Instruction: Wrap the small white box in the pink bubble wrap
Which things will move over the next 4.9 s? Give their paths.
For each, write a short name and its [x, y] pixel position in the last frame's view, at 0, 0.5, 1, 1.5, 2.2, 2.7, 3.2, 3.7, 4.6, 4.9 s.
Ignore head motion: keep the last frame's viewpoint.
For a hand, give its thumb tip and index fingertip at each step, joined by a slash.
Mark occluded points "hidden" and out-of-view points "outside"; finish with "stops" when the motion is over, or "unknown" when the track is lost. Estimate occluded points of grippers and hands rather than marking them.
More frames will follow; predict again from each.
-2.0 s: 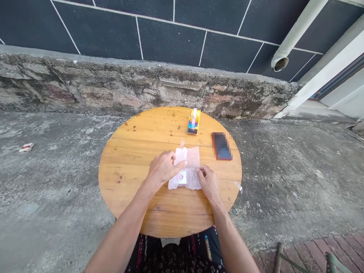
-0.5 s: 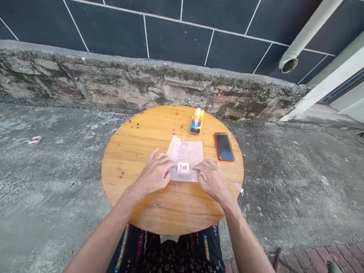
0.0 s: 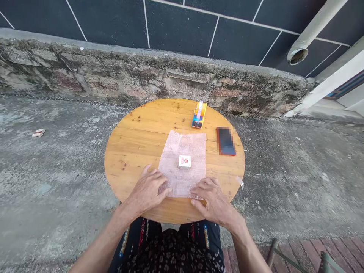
left hand: [170, 187]/[166, 187] [176, 170]/[183, 169] [171, 155]/[173, 152] [171, 162]/[171, 149] [169, 182]/[170, 166] [169, 185]/[169, 167] [169, 184]/[169, 167] [169, 185]/[169, 168] [164, 182]/[166, 170] [163, 181]/[165, 170]
right hand: [194, 201]/[191, 197] [205, 173]/[198, 169] [192, 151]/[187, 147] [192, 152]/[189, 148] [193, 152]/[189, 149] [196, 190]/[192, 181] [201, 188]/[198, 180] [201, 188]/[198, 180] [211, 182]/[207, 179] [186, 169]/[184, 153]

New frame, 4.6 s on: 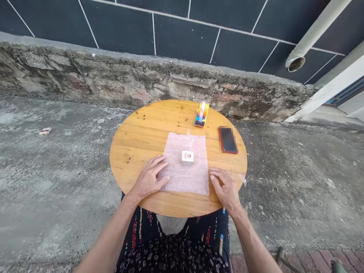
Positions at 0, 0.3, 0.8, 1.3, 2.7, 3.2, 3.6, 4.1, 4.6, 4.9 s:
small white box: [188, 157] [188, 157] [220, 163] stops
left hand: [167, 176]/[169, 164] [167, 175]/[169, 165] [166, 174]/[168, 165] [183, 167]/[184, 156] [178, 169]/[181, 158] [178, 169]/[181, 157] [178, 169]/[180, 157] [178, 159]/[180, 147] [171, 178]/[175, 167] [168, 179]/[172, 166]
right hand: [214, 176]/[210, 174] [189, 164]/[187, 148] [222, 169]/[222, 157] [187, 165]/[183, 156] [195, 155]/[190, 150] [187, 150]/[187, 143] [187, 151]/[186, 143] [186, 151]/[185, 144] [185, 152]/[185, 144] [184, 165]/[181, 155]

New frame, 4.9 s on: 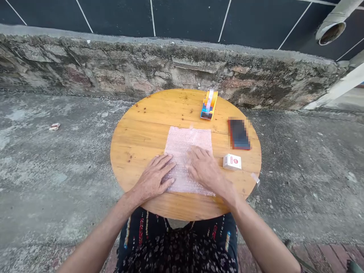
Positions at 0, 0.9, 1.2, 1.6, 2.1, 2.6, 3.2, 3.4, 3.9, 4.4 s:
small white box: [232, 162] [232, 161] [225, 157] [187, 156] [185, 157] [186, 157] [187, 161] stops
left hand: [172, 179]/[176, 165] [167, 194]/[174, 182] [169, 190]/[174, 181] [170, 189]/[174, 179] unknown
right hand: [188, 164]/[186, 153] [234, 168]/[238, 152] [227, 164]/[229, 151] [192, 162]/[187, 150] [190, 163]/[186, 151] [190, 164]/[187, 151] [196, 195]/[192, 195] [196, 189]/[192, 191] [201, 187]/[199, 191] [194, 171]/[193, 155]

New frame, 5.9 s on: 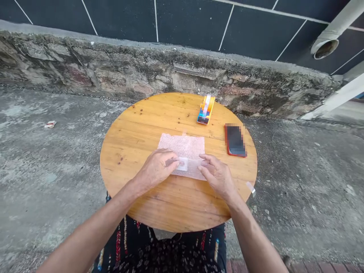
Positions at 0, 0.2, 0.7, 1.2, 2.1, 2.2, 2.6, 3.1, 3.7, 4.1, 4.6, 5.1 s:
left hand: [178, 161]/[179, 164] [177, 160]/[177, 163] [177, 160]/[177, 160] [175, 165]/[178, 161] [145, 176]/[142, 172] [151, 175]/[148, 173] [164, 168]/[160, 174] [167, 170]/[164, 173] [172, 168]/[171, 169] [174, 167]/[171, 168] [176, 165]/[170, 168] [177, 169]/[176, 175]
right hand: [201, 167]/[199, 157] [199, 163]/[199, 154] [200, 163]/[202, 153] [181, 181]/[177, 175] stops

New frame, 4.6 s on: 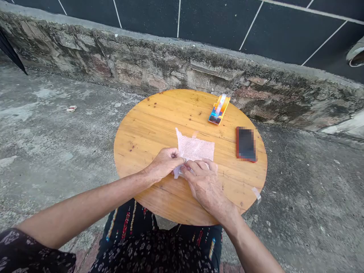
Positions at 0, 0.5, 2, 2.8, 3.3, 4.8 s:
left hand: [185, 160]/[179, 162] [186, 163]/[184, 169] [177, 164]/[177, 164] [182, 161]/[180, 162] [186, 158]/[181, 161] [185, 178]/[191, 179]
right hand: [188, 174]/[182, 170] [189, 174]/[183, 172] [191, 176]/[187, 171] [190, 175]/[183, 173] [190, 175]/[183, 173] [199, 153]/[199, 145]

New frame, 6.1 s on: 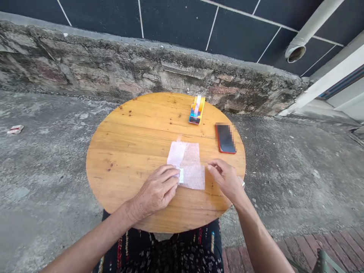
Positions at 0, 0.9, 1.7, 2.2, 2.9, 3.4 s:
pink bubble wrap sheet: [187, 166] [184, 166] [180, 163] [176, 163] stops
left hand: [175, 184]/[182, 183] [177, 181]/[181, 185] [176, 181]/[180, 184] [174, 181]/[177, 183] [172, 178]/[177, 179] [176, 174]/[177, 178]
right hand: [209, 166]/[207, 167] [192, 176]/[195, 183] [184, 171]/[185, 177] [181, 173]/[180, 183] [179, 180]/[177, 177] [185, 174]/[178, 177]

